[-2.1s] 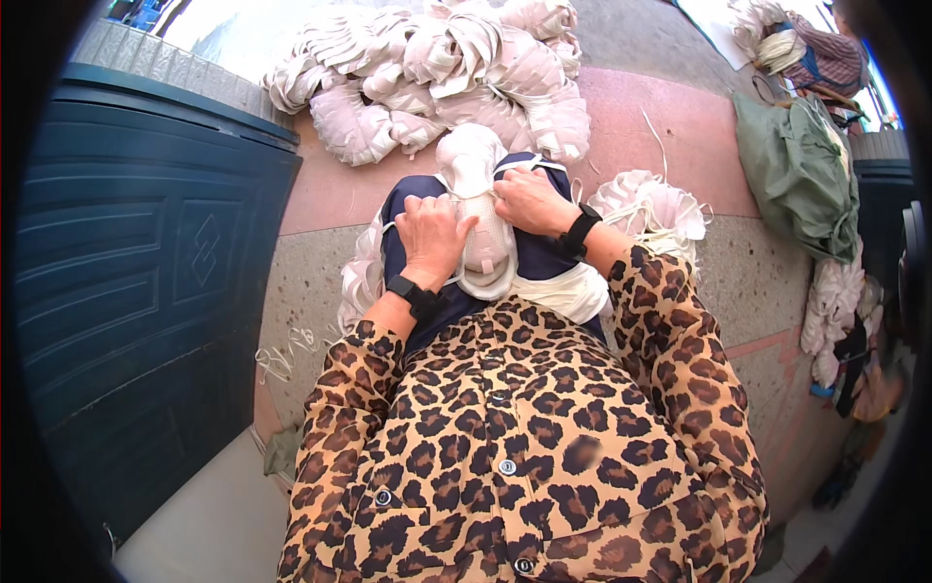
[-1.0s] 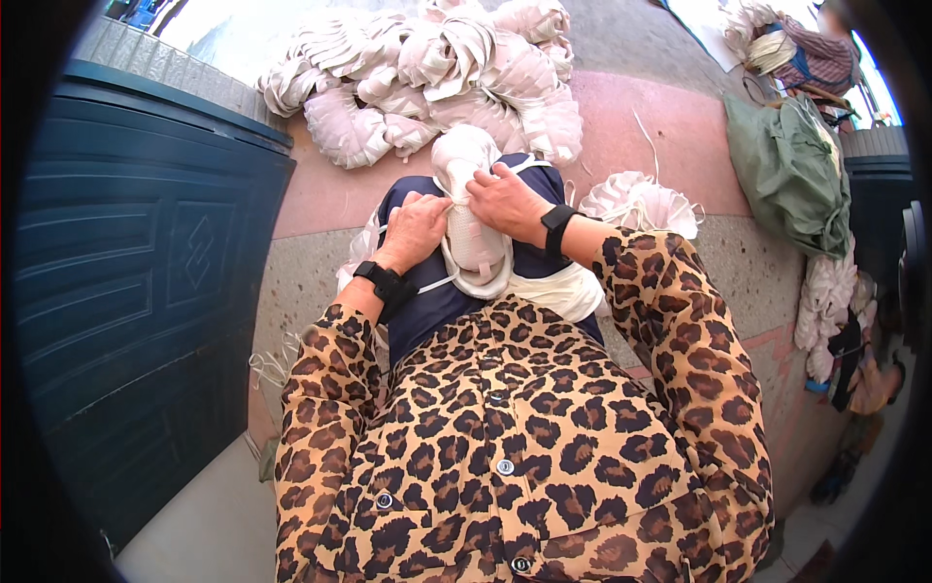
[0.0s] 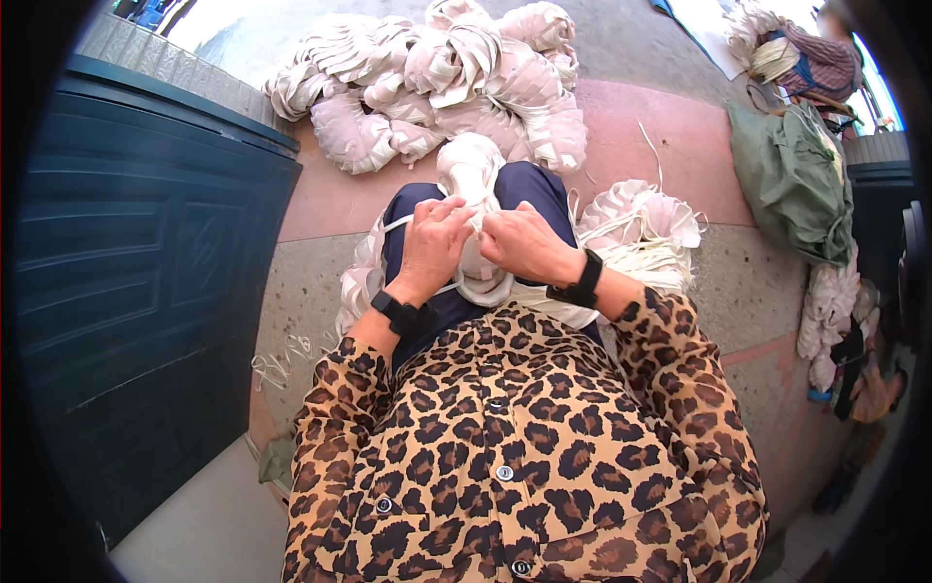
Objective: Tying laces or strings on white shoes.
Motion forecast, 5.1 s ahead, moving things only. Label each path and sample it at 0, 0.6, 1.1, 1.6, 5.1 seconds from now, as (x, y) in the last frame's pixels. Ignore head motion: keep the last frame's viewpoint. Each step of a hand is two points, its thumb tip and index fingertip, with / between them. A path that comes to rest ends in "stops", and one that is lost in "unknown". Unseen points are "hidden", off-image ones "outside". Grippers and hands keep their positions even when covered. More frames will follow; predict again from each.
white shoelace: (475, 216) (482, 206) (474, 211) (496, 182) (476, 127)
left hand: (468, 224)/(467, 208) (485, 212)/(484, 213) (452, 196)/(448, 187) (465, 179)/(466, 175) (480, 180)/(483, 177)
right hand: (487, 233)/(497, 234) (498, 200)/(483, 199) (490, 192)/(477, 197) outside unknown

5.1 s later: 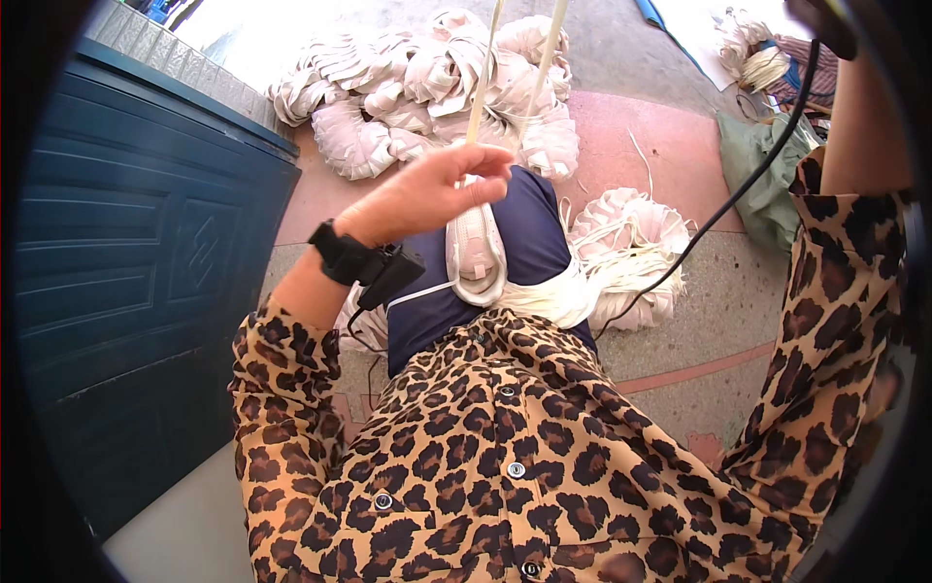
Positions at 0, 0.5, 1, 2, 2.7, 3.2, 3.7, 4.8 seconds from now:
white shoelace: (476, 128) (493, 160) (452, 206) (464, 212) (468, 213) (469, 212) (472, 211) (493, 209)
left hand: (479, 177)/(482, 176) (482, 197)/(486, 163) (155, 200)/(160, 208) (438, 223)/(437, 226) (452, 223)/(442, 220) (452, 229)/(441, 219) (459, 219)/(453, 212) (468, 189)/(470, 181)

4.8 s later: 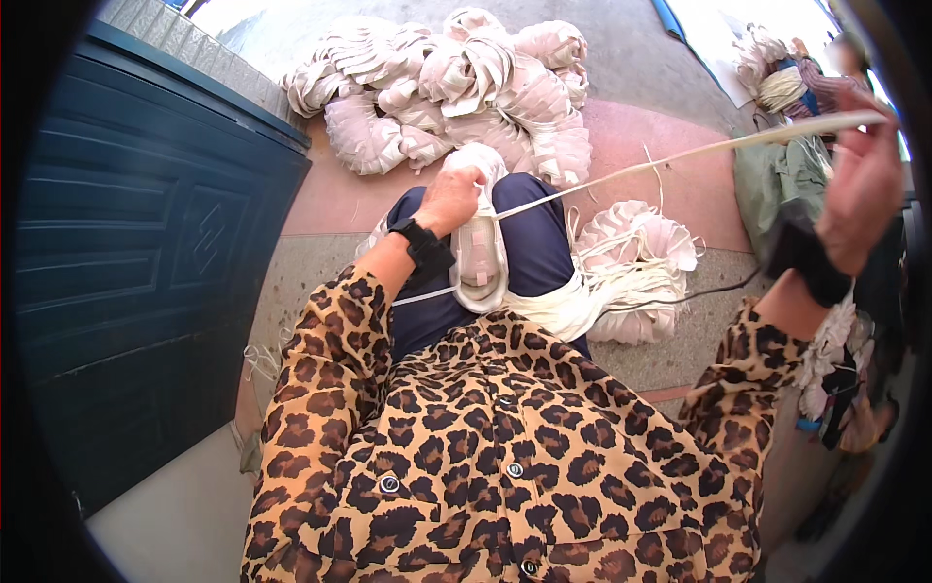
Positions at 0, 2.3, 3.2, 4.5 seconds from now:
white shoelace: (498, 216) (471, 219) (471, 222) (489, 219)
left hand: (474, 195)/(477, 187) (417, 228)/(423, 223) (445, 236)/(442, 240) (479, 222)/(471, 212)

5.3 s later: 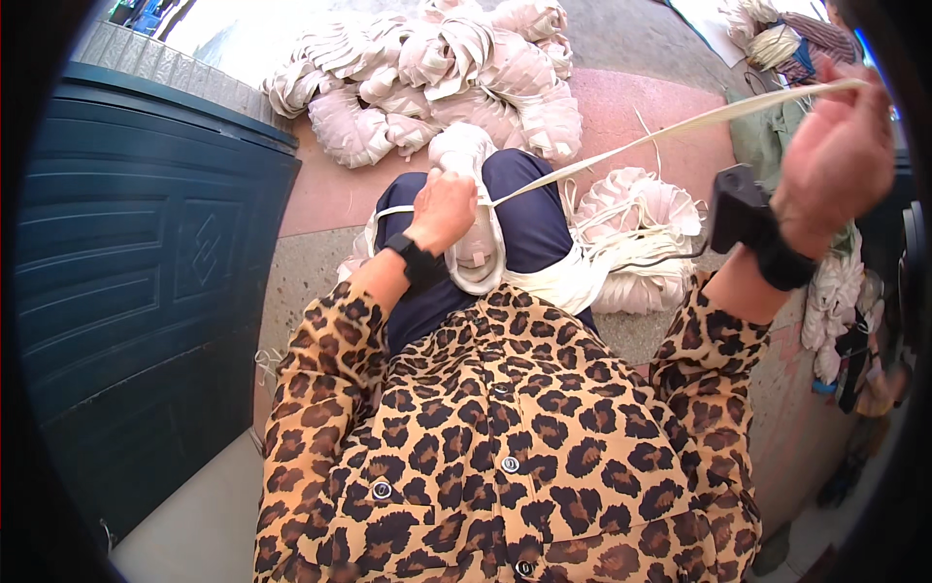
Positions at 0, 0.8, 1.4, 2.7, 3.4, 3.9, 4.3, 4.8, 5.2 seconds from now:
white shoelace: (494, 203) (474, 203) (463, 204) (475, 205) (456, 211) stops
left hand: (473, 197)/(467, 194) (459, 198)/(457, 190) (452, 227)/(445, 229) (475, 133)/(478, 139) (444, 115)/(453, 121) (452, 242)/(451, 229) (450, 234)/(449, 222) (288, 309)/(286, 310) (424, 210)/(424, 206)
right hand: (847, 74)/(841, 65) (492, 207)/(490, 210) (482, 214)/(480, 206) (510, 170)/(505, 170) (490, 222)/(488, 220) (482, 216)/(474, 217) (470, 214)/(468, 207) (559, 152)/(543, 160) (608, 159)/(592, 161)

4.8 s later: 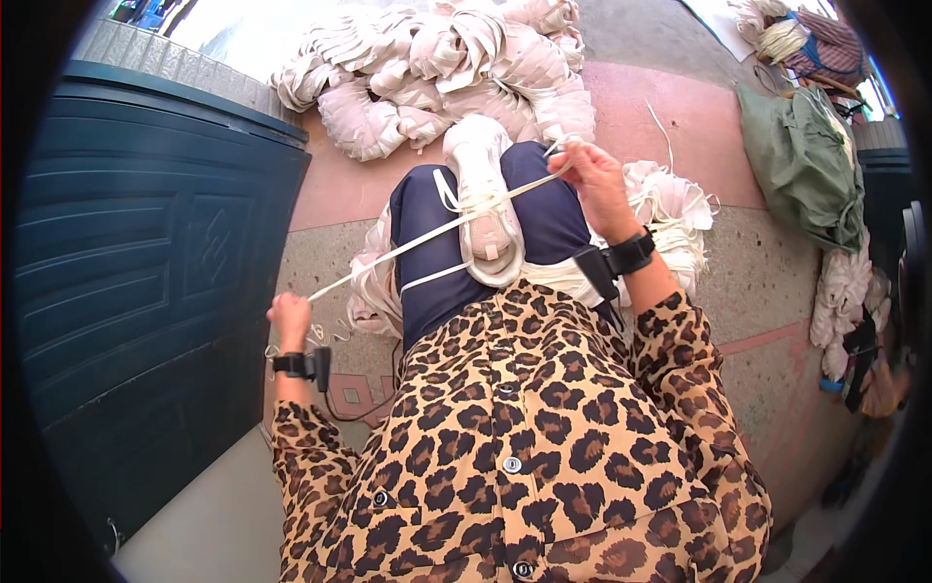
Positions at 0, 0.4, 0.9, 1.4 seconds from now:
left hand: (300, 302)/(297, 303) (439, 202)/(439, 198) (466, 200)/(459, 198) (462, 178)/(466, 171)
right hand: (575, 145)/(559, 153) (624, 153)/(608, 154) (642, 154)/(625, 156) (734, 162)/(726, 158)

